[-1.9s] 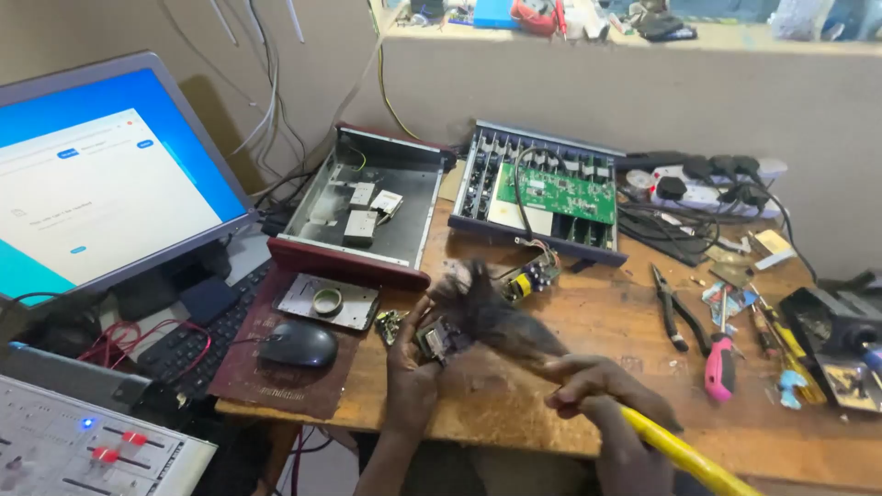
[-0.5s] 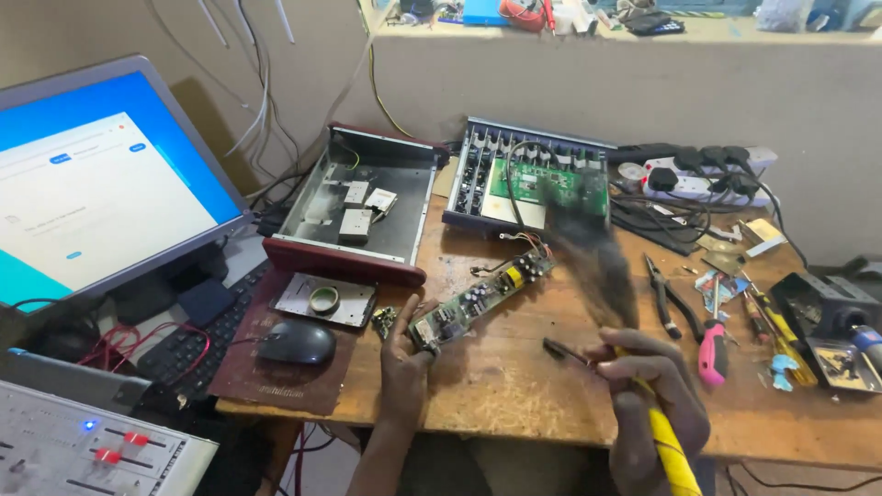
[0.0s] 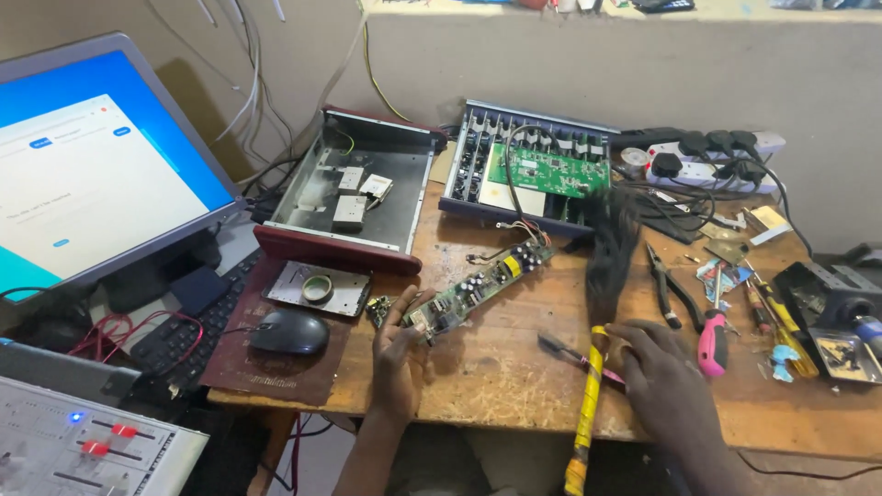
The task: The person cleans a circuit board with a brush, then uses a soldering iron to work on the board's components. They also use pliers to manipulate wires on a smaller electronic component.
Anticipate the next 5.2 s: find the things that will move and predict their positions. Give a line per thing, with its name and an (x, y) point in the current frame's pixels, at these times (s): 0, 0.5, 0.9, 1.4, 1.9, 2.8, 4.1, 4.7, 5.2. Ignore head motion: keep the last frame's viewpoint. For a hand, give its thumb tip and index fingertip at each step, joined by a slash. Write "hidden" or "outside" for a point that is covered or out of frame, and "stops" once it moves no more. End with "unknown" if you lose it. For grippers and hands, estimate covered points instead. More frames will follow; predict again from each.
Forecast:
long narrow circuit board: (478, 289) (480, 289) (479, 293) (478, 290) (478, 290) (444, 317) (506, 271) stops
long-haired brush with yellow handle: (599, 339) (610, 350) (648, 348) (549, 331) stops
pink and black toothbrush: (604, 371) (620, 393) (690, 385) (696, 401) (584, 334) (435, 261) (408, 259) (418, 270) (400, 258)
left hand: (422, 328)/(415, 288) (429, 332)/(417, 286) (428, 331)/(420, 285) (427, 329)/(417, 288) (437, 333)/(423, 286) (439, 337)/(430, 286) (445, 327)/(421, 287) (429, 320)/(409, 285) (440, 334)/(419, 284)
right hand: (627, 355)/(607, 335) (618, 406)/(626, 403) (672, 378)/(688, 392) (708, 407)/(708, 412) (607, 350)/(586, 332) (435, 266)/(450, 284) (415, 277)/(426, 268) (413, 276)/(429, 275) (405, 279)/(414, 267)

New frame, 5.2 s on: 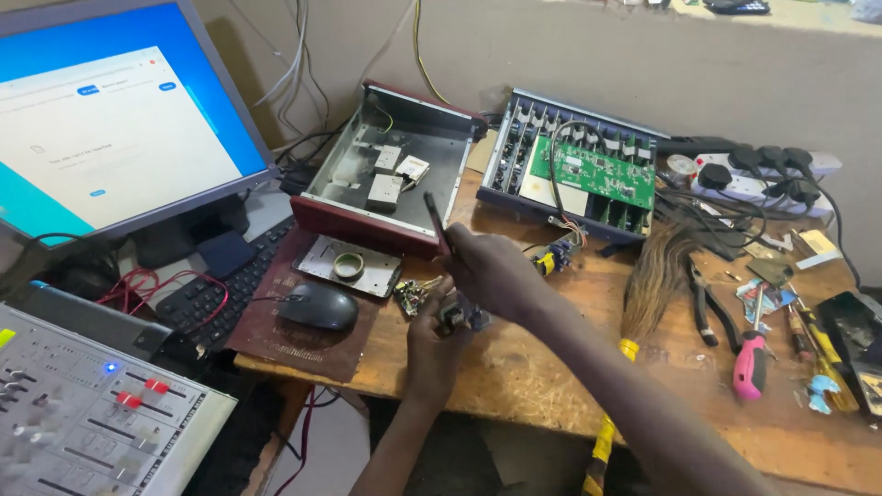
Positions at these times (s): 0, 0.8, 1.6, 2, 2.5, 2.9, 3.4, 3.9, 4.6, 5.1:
long narrow circuit board: (543, 265) (488, 295) (485, 298) (503, 284) (511, 283) (525, 289) (542, 297) (548, 298) (545, 295) (539, 300)
pink and black toothbrush: (448, 244) (502, 187) (509, 256) (533, 265) (611, 269) (608, 314) (588, 324) stops
screwdriver with translucent yellow handle: (831, 375) (831, 375) (831, 375) (831, 375) (831, 375) (831, 375) (831, 375) (819, 356) (787, 352) (589, 353)
left hand: (473, 325)/(455, 272) (468, 322)/(453, 277) (465, 322)/(448, 279) (466, 319)/(447, 276) (473, 327)/(467, 301) (496, 344)/(470, 313) (522, 357)/(499, 317) (519, 354)/(511, 321) (509, 347)/(500, 317) (496, 349)/(497, 320)
right hand: (445, 266)/(454, 255) (482, 191)/(491, 194) (487, 265)/(490, 262) (520, 267)/(522, 263) (593, 262)/(591, 266) (608, 329)/(616, 305) (603, 314)/(607, 297) (803, 363)/(827, 351) (795, 349)/(786, 331) (576, 359)/(571, 353)

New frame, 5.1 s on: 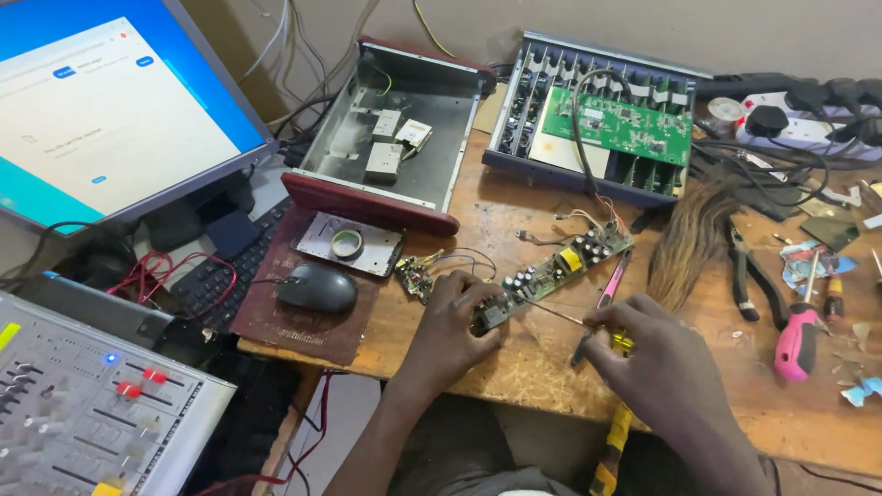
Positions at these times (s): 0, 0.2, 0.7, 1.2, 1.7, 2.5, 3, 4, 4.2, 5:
screwdriver with translucent yellow handle: (604, 332) (593, 332) (589, 340) (583, 373) (559, 367) (541, 360) (560, 373) (696, 338) (693, 337) (678, 336)
small glass fuse: hidden hidden hidden hidden hidden hidden hidden (668, 332) (675, 343) (660, 348)
left hand: (502, 326)/(504, 294) (501, 325)/(504, 294) (508, 326)/(502, 293) (551, 343)/(519, 311) (558, 362)/(536, 302) (529, 353)/(531, 295) (539, 307)/(533, 305) (670, 344)/(677, 319) (667, 346)/(674, 311) (654, 349)/(669, 352)
right hand: (589, 338)/(584, 331) (580, 340)/(585, 332) (589, 339)/(576, 334) (586, 383)/(575, 378) (566, 391)/(556, 370) (535, 390)/(522, 350) (560, 392)/(540, 359) (681, 350)/(699, 320) (680, 355)/(674, 334) (662, 358)/(661, 339)

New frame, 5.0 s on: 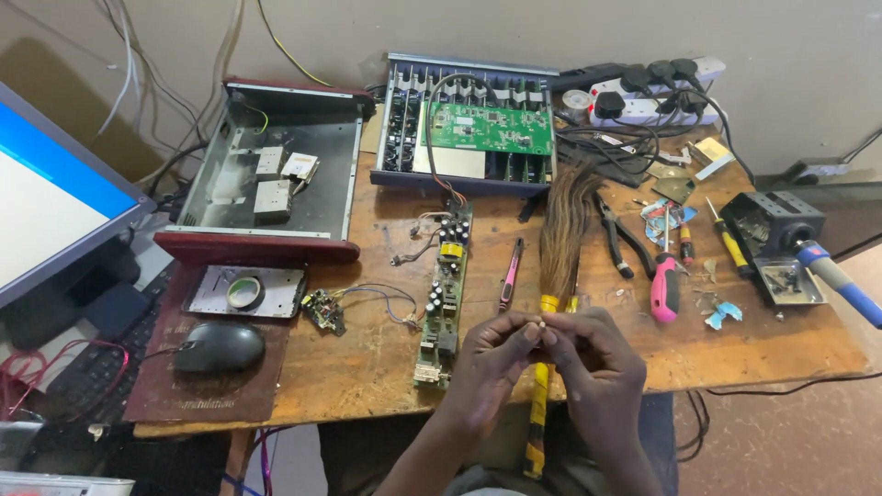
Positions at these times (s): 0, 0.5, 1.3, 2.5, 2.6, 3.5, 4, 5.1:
long narrow circuit board: (445, 293) (445, 293) (445, 293) (420, 276) stops
pink and black toothbrush: (507, 289) (507, 289) (507, 289) (467, 292) (462, 303) (449, 294) (440, 341) (452, 346)
small glass fuse: (540, 327) (475, 295) hidden (304, 203) stops
left hand: (537, 328)/(552, 327) (470, 300)/(479, 295) (303, 198)/(305, 190) (422, 340)/(385, 303) (421, 341)/(380, 299) (419, 344)/(381, 302) (411, 341)/(379, 298) (418, 341)/(383, 301)
right hand: (547, 334)/(544, 317) (520, 322)/(520, 311) (522, 312)/(523, 307) (470, 296)/(467, 286) (466, 312)/(466, 299) (453, 306)/(450, 297) (446, 351)/(443, 345) (460, 359)/(458, 352)

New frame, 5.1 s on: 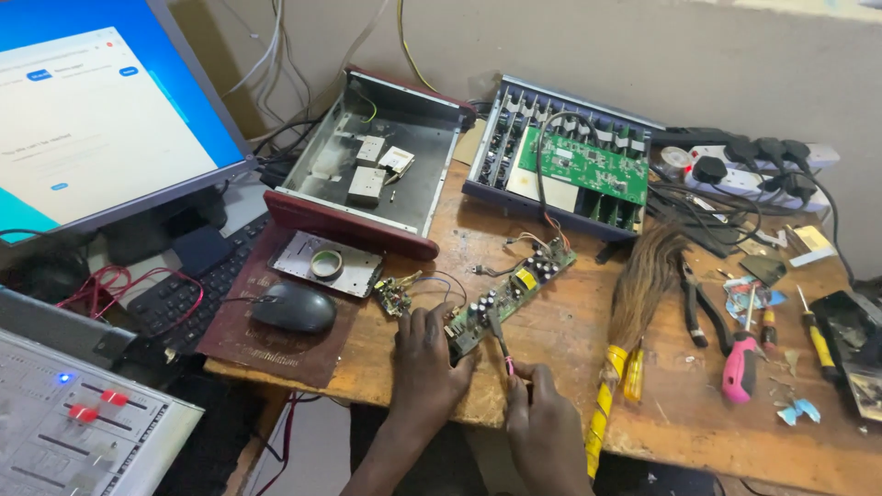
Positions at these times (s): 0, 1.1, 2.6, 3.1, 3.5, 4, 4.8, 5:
pink and black toothbrush: (510, 368) (506, 366) (533, 330) (508, 324) (590, 287) (576, 302) (578, 294) (574, 287)
left hand: (475, 354)/(452, 307) (476, 351)/(447, 306) (468, 353)/(449, 333) stops
right hand: (516, 382)/(512, 375) (508, 378)/(507, 372) (539, 343)/(536, 337) (509, 336)/(510, 333) (597, 292)/(588, 281) (580, 303)/(571, 296) (580, 301)/(571, 296) (581, 295)/(569, 287)

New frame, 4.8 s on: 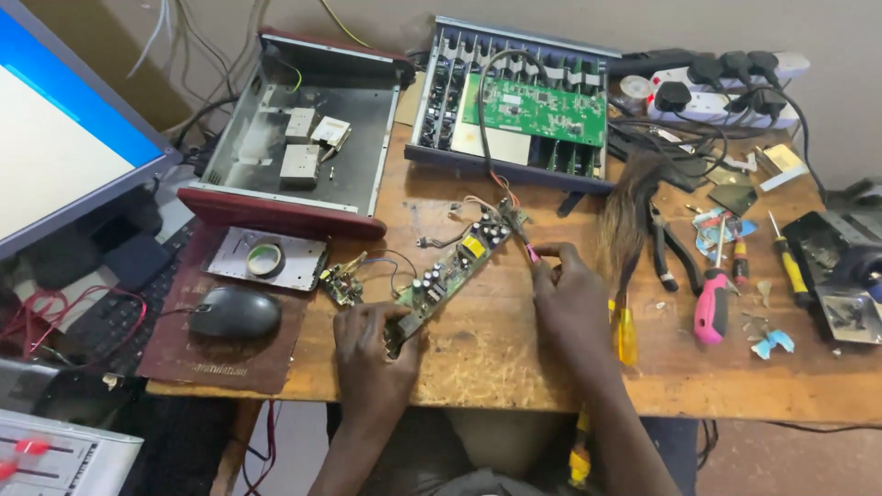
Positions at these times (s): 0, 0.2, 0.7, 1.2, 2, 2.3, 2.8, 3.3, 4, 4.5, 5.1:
pink and black toothbrush: (533, 255) (530, 248) (540, 266) (527, 264) (528, 304) (477, 286) (481, 300) (489, 278) (542, 256) (545, 254) (486, 320)
left hand: (418, 335)/(404, 315) (418, 336)/(403, 314) (401, 340)/(399, 314) (406, 335)/(400, 315) (412, 335)/(403, 317) (419, 338)/(406, 321) (419, 334)/(400, 318) (360, 292)/(387, 296) (355, 289)/(390, 298) (354, 289)/(389, 298) (365, 291)/(389, 297)
right hand: (537, 262)/(529, 257) (539, 254)/(527, 248) (550, 271)/(540, 265) (539, 279)/(538, 269) (541, 312)/(535, 314) (480, 298)/(484, 292) (489, 310)/(487, 317) (498, 288)/(495, 282) (546, 264)/(550, 260) (541, 263)/(543, 252) (497, 331)/(482, 318)

